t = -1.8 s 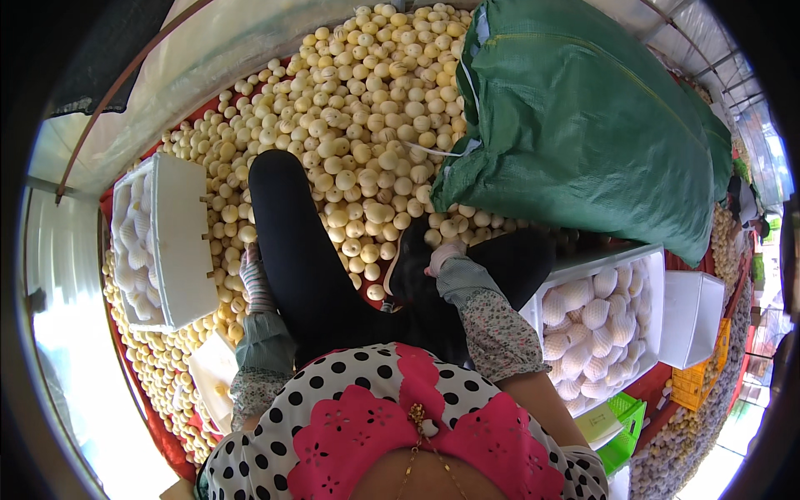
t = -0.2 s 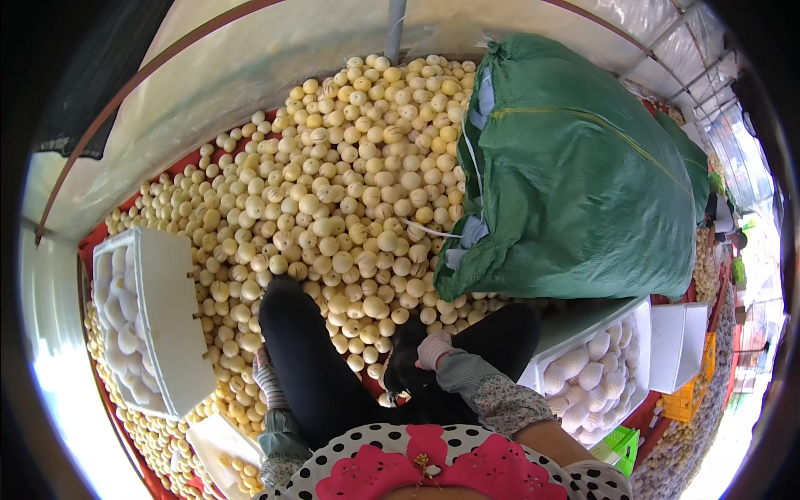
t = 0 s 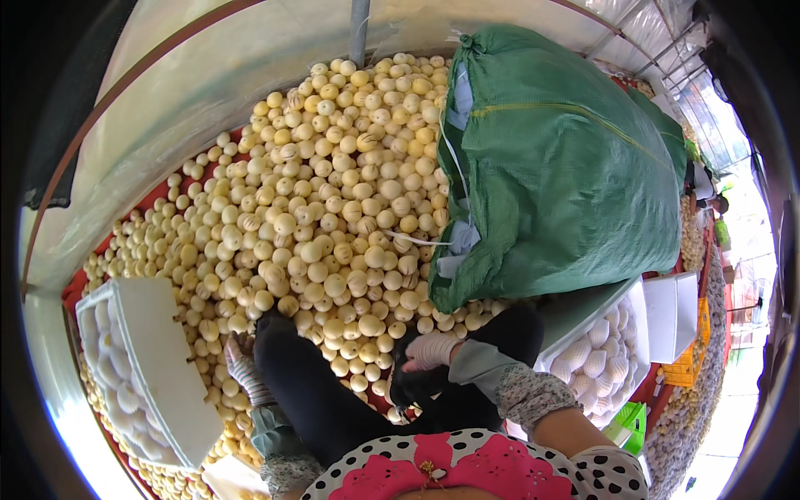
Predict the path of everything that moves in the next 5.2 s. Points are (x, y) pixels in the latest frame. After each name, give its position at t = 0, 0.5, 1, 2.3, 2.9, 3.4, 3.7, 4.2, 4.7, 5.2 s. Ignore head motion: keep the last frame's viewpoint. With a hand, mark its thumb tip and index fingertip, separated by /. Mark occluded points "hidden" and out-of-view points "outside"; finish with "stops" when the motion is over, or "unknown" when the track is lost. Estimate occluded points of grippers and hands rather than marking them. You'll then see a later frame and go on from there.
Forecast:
white foam net sleeve: hidden hidden hidden (276, 183) (286, 210) (302, 195) (296, 173) (299, 199) (292, 199) (275, 221)
yellow striped pepino melon: (368, 142) (368, 142) (368, 142) (368, 142) (368, 142) (360, 153) (310, 188) (287, 200) (292, 198) (275, 221)
white foam net sleeve: hidden hidden hidden (430, 194) (430, 194) (430, 194) (430, 194) (430, 194) (430, 194) (417, 186)
left hand: (230, 337)/(236, 331) (238, 259)/(245, 257) (259, 218)/(266, 219) (266, 181)/(275, 168) (273, 194)/(287, 200) (299, 201)/(308, 200) (304, 202)/(302, 176) (263, 191)/(304, 196) (280, 204)/(288, 184) (272, 204)/(283, 196)
right hand: (406, 365)/(417, 356) (484, 113)/(489, 104) (457, 74)/(487, 57) (275, 197)/(284, 173) (294, 191)/(296, 193) (356, 155)/(359, 152) (321, 183)/(313, 194) (307, 192)/(301, 198) (318, 197)/(324, 191) (415, 195)/(426, 181)

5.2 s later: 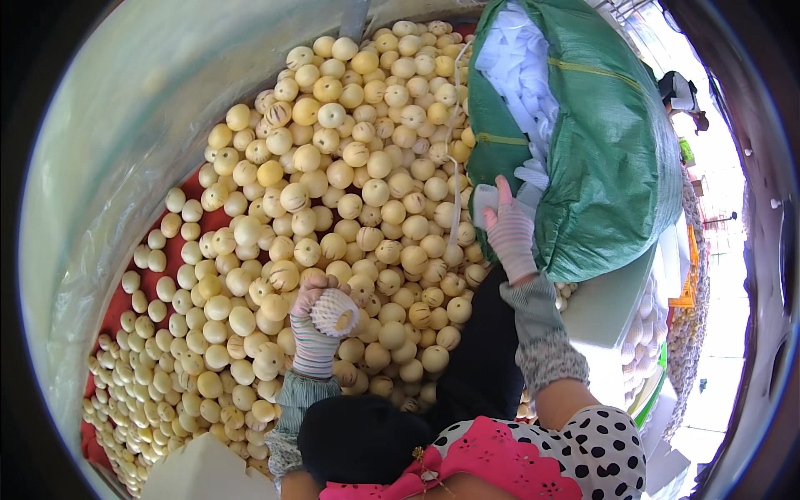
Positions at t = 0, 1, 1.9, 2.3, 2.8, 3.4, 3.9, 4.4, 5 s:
white foam net sleeve: (334, 312) (324, 345) (359, 330) (342, 332) (341, 212) (668, 294) hidden hidden hidden
yellow striped pepino melon: (334, 312) (323, 345) (359, 330) (342, 332) (343, 213) (667, 294) hidden hidden hidden
white foam net sleeve: (485, 205) (315, 282) (346, 279) (323, 282) (358, 187) (684, 281) hidden hidden hidden
pale yellow pepino melon: (308, 157) (316, 170) (335, 292) (322, 286) (359, 187) (688, 283) hidden hidden hidden
left hand: (319, 290)/(327, 270) (297, 316)/(322, 297) (346, 295)/(327, 269) (302, 281)/(342, 267) (319, 206)/(333, 193) (391, 154)/(374, 152) (350, 177)/(334, 175) (331, 230)/(323, 225) (337, 274)/(342, 256)
right hand: (486, 217)/(493, 197) (318, 176)/(315, 159) (359, 284)/(366, 271) (348, 293)/(343, 281) (375, 215)/(380, 182) (683, 279)/(683, 275) (662, 290)/(670, 298) (654, 242)/(661, 233) (497, 188)/(499, 171)

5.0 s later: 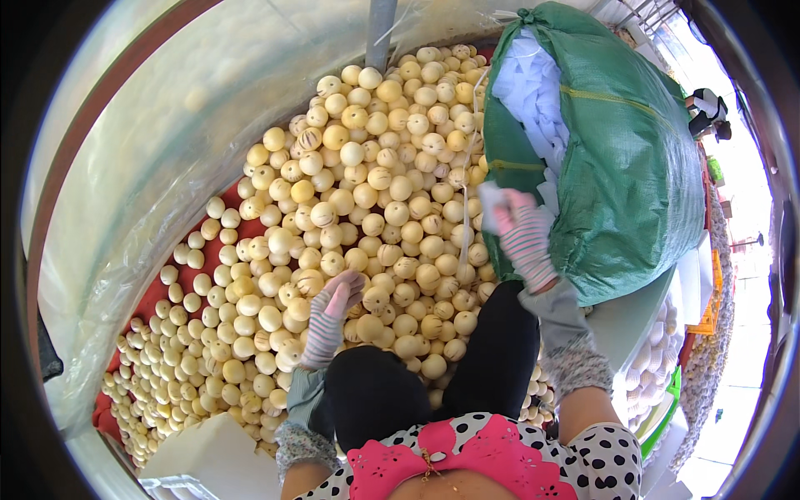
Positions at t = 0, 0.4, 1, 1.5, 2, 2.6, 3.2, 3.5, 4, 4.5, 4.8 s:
white foam net sleeve: (492, 206) (362, 296) (359, 308) (308, 303) (284, 306) (288, 297) (282, 289) (283, 287) (293, 263) (354, 281) (345, 268)
deep yellow pepino melon: (301, 191) (301, 191) (301, 191) (301, 191) (301, 191) (296, 194) (291, 194) (287, 196) (312, 258) (343, 294) (345, 267)
left hand: (343, 286)/(350, 270) (342, 291)/(354, 281) (346, 311)/(371, 301) (289, 308)/(312, 297) (264, 313)/(282, 298) (273, 304)/(291, 293) (279, 295)/(290, 288) (278, 295)/(291, 287) (299, 273)/(288, 255) (333, 307)/(357, 274) (359, 290)/(329, 247)
right hand: (495, 211)/(498, 194) (362, 276)/(363, 271) (370, 176)/(383, 156) (351, 246)/(358, 224) (324, 292)/(326, 274) (299, 201)/(304, 180) (297, 205)/(298, 183) (290, 207)/(288, 180) (327, 243)/(312, 238) (369, 277)/(363, 272) (366, 282)/(373, 267)

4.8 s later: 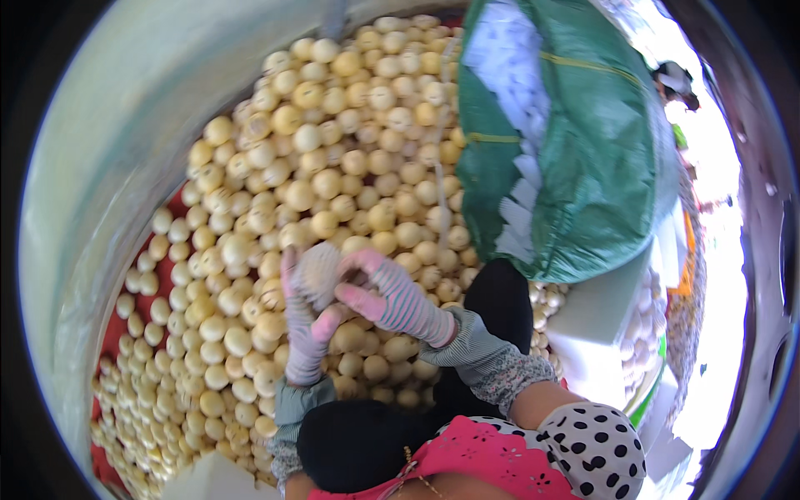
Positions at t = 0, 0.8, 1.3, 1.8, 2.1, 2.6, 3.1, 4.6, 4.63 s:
white foam net sleeve: (319, 274) (323, 307) (334, 352) (325, 307) (331, 336) (330, 331) (240, 493) hidden hidden
deep yellow pepino melon: (319, 274) (319, 307) (320, 354) (312, 310) (319, 342) (318, 341) outside hidden hidden
white foam net sleeve: hidden (417, 234) (352, 301) (292, 250) (335, 266) (324, 278) (177, 462) hidden hidden
pale striped pepino melon: hidden hidden hidden (332, 229) (321, 285) (324, 278) (180, 464) hidden hidden
left hand: (339, 299)/(296, 250) (302, 297)/(313, 272) (336, 321)/(369, 298) (322, 283)/(300, 248) (306, 306)/(331, 275) (313, 307)/(296, 267) outside/(153, 439) (275, 339)/(267, 318) (280, 334)/(274, 313)
right hand: (346, 287)/(351, 269) (426, 231)/(423, 195) (340, 250)/(337, 240) (340, 219)/(338, 217) (358, 247)/(352, 247) (341, 301)/(349, 292) (339, 312)/(330, 305) (513, 195)/(520, 186) (513, 191)/(520, 181)

